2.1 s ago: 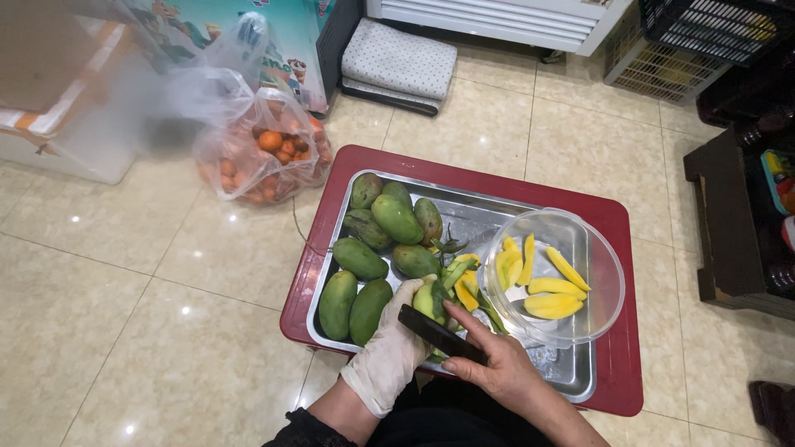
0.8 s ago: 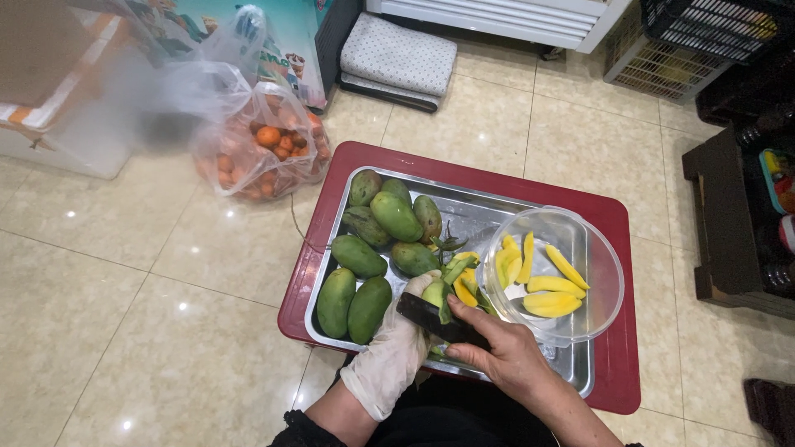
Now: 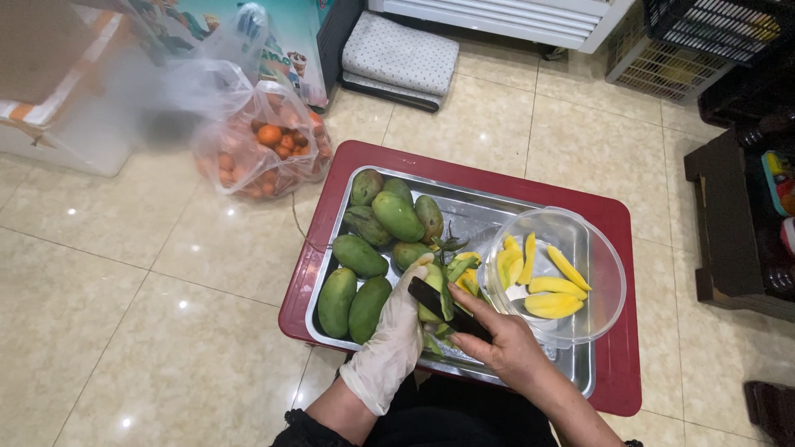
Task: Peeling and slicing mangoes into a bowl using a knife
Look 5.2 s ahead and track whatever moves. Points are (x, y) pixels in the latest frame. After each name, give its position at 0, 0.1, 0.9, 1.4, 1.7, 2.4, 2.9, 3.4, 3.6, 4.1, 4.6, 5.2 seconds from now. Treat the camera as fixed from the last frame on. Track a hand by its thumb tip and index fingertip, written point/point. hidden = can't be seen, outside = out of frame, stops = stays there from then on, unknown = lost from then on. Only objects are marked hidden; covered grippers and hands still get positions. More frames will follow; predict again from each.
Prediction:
green mango: (431, 294) (430, 295) (435, 303) (433, 303) (432, 304) (433, 310) (434, 310) (435, 311) (439, 310) (439, 307) (422, 315) (404, 299)
dark-bladed knife with wooden handle: (472, 327) (471, 325) (463, 313) (463, 312) (462, 314) (463, 311) (465, 305) (464, 303) (471, 302) (475, 308) (471, 314) (466, 330)
left hand: (418, 271)/(429, 257) (415, 270)/(427, 257) (426, 275)/(431, 256) (426, 273)/(436, 249) (427, 279)/(439, 256) (429, 284)/(447, 265) (428, 283)/(449, 266) (441, 303)/(441, 276) (442, 305)/(444, 277) (439, 302)/(444, 276) (426, 305)/(433, 294) (392, 278)/(401, 263)
right hand: (453, 339)/(452, 290) (451, 336)/(451, 290) (454, 324)/(449, 293) (453, 321)/(448, 284) (455, 318)/(453, 270) (458, 312)/(451, 274) (465, 303)/(457, 278) (461, 306)/(458, 275) (465, 297)/(458, 277) (466, 295)/(456, 273) (470, 295)/(472, 309) (460, 311)/(444, 286)

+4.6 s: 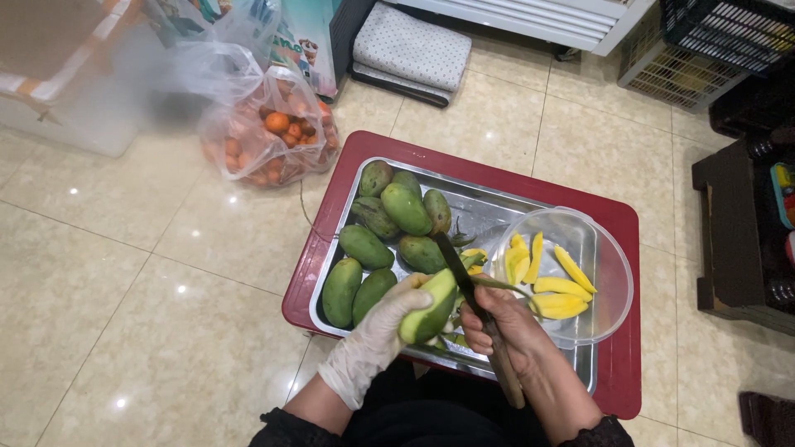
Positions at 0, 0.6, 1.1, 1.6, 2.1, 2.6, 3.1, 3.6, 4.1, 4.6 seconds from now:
green mango: (429, 308) (410, 292) (417, 295) (422, 296) (420, 293) (417, 289) (420, 283) (434, 275) (444, 270) (450, 267)
dark-bladed knife with wooden handle: (477, 309) (472, 325) (454, 339) (452, 325) (453, 320) (453, 321) (447, 308) (461, 287) (471, 271) (474, 268)
left hand: (433, 298)/(440, 288) (398, 271)/(408, 256) (417, 269)/(434, 269) (415, 267)/(426, 270) (418, 265)/(422, 267) (405, 268)/(414, 254) (405, 263)/(408, 240) (424, 250)/(427, 240) (438, 243)/(441, 232) (468, 261)/(455, 232)
right hand: (477, 290)/(478, 305) (467, 306)/(451, 281) (429, 349)/(429, 295) (432, 341)/(432, 299) (433, 334)/(432, 288) (435, 331)/(434, 277) (439, 316)/(436, 273) (452, 287)/(449, 257) (464, 271)/(462, 244) (471, 263)/(469, 240)

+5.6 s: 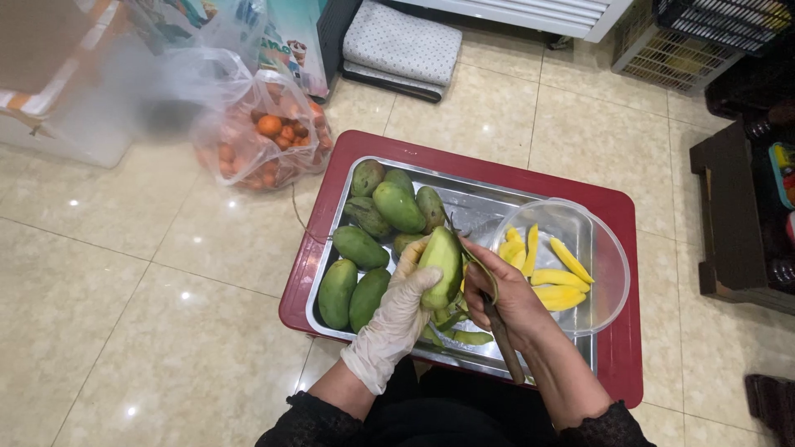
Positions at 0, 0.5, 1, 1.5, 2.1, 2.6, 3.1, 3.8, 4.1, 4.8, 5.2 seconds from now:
green mango: (440, 267) (432, 274) (410, 274) (413, 276) (416, 278) (421, 269) (420, 266) (423, 264) (428, 266) (434, 270) (434, 272)
dark-bladed knife with wooden handle: (478, 286) (477, 283) (469, 296) (452, 318) (454, 306) (453, 294) (455, 291) (454, 288) (459, 281) (468, 298) (472, 302)
left hand: (444, 269)/(437, 237) (429, 272)/(434, 251) (400, 257)/(417, 256) (400, 259)/(418, 255) (410, 256)/(422, 257) (410, 250)/(417, 243) (408, 250)/(403, 229) (423, 255)/(416, 231) (431, 261)/(422, 239) (432, 264)/(433, 242) (429, 265)/(432, 249)
right hand: (468, 265)/(456, 241) (473, 261)/(462, 262) (467, 272)/(445, 264) (429, 328)/(429, 274) (432, 317)/(432, 280) (432, 303)/(432, 263) (439, 299)/(443, 259) (443, 292)/(445, 256) (444, 281)/(446, 251) (457, 276)/(458, 252) (461, 280)/(457, 258)

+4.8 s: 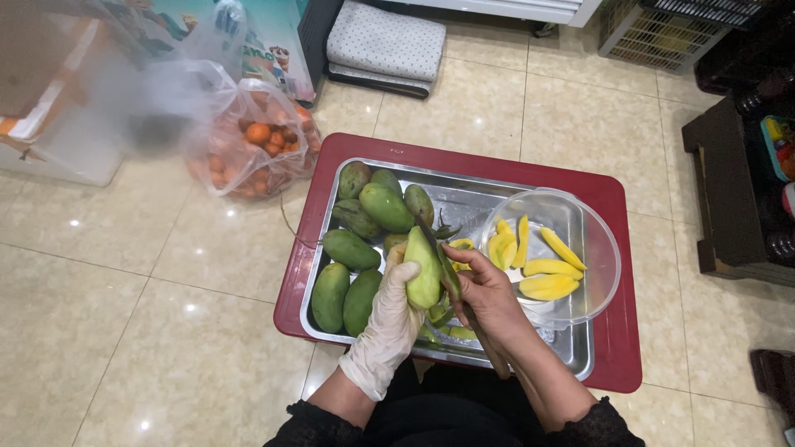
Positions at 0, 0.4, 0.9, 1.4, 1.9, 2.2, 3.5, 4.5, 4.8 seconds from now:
green mango: (422, 268) (423, 271) (407, 282) (395, 277) (403, 274) (405, 273) (403, 270) (411, 278) (410, 278)
dark-bladed knife with wooden handle: (457, 294) (462, 298) (468, 291) (444, 327) (446, 314) (442, 301) (456, 318) (457, 297) (460, 296)
left hand: (419, 263)/(420, 241) (417, 264)/(420, 248) (398, 265)/(417, 265) (382, 260)/(399, 257) (387, 258)/(397, 253) (395, 255)/(402, 251) (386, 254)/(408, 254) (403, 252)/(414, 257) (405, 252)/(417, 259)
right hand: (445, 273)/(445, 249) (449, 277)/(445, 255) (462, 262)/(456, 271) (424, 338)/(427, 286) (428, 322)/(436, 276) (421, 306)/(429, 262) (437, 329)/(439, 280) (439, 302)/(444, 264) (440, 301)/(445, 261)

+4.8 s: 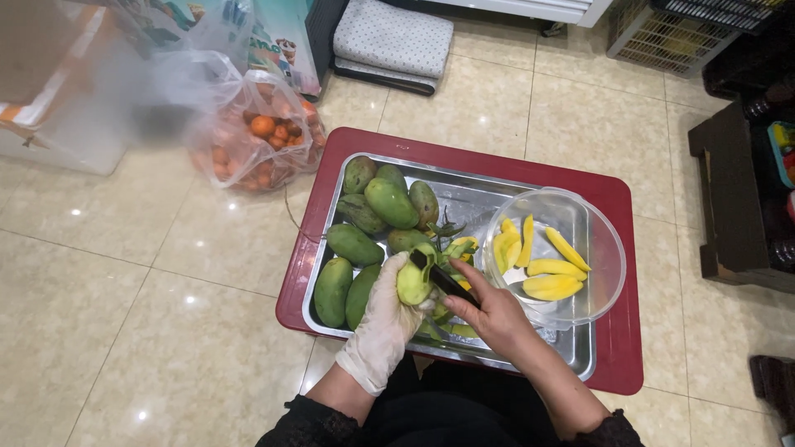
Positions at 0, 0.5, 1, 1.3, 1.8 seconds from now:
green mango: (415, 276) (425, 286) (412, 282) (408, 278) (399, 277)
dark-bladed knife with wooden handle: (465, 296) (478, 303) (485, 307) (482, 312) (487, 314)
left hand: (410, 249)/(422, 256) (422, 261)/(435, 269) (401, 262)/(428, 273) (396, 258)/(424, 265) (389, 256)/(408, 253)
right hand: (445, 300)/(450, 260) (464, 273)/(460, 243) (472, 280)/(461, 271) (466, 287)/(458, 268) (471, 288)/(465, 260)

